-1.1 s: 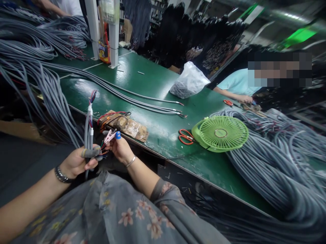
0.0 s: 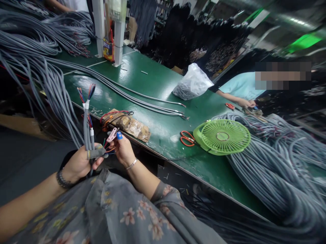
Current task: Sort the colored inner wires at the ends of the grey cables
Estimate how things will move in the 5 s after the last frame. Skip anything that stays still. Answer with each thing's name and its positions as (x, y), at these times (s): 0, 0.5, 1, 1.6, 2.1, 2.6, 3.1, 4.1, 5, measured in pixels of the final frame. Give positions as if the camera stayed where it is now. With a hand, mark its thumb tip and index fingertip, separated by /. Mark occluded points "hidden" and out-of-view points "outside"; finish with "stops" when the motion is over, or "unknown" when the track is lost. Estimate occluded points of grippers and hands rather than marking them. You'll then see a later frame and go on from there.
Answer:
bunch of grey cables with colored wire ends: (89, 142) (91, 140) (87, 145) (90, 142) (85, 147) (86, 142) (82, 145) (82, 146) (88, 148)
left hand: (109, 151)/(101, 156) (109, 151)/(102, 154) (111, 154)/(101, 160) (111, 151)/(102, 156) (109, 155)/(99, 161) (109, 152)/(101, 156) (108, 155)/(99, 159) (106, 154)/(99, 158) (110, 158)/(102, 161)
right hand: (113, 127)/(110, 138) (113, 122)/(106, 131) (118, 123)/(108, 134) (111, 125)/(108, 133) (117, 124)/(109, 135) (112, 124)/(107, 132) (118, 122)/(108, 134) (118, 123)/(110, 136) (99, 151)/(108, 153)

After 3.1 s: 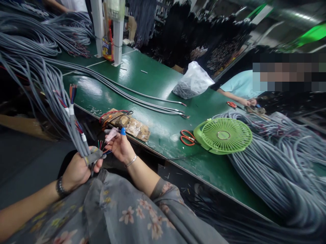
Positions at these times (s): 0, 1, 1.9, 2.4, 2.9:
bunch of grey cables with colored wire ends: (81, 145) (81, 146) (87, 148) (86, 146) (83, 146)
right hand: (117, 121)/(108, 134) (118, 123)/(109, 135) (98, 150)/(107, 152) (100, 149)/(107, 150) (110, 137)/(111, 146)

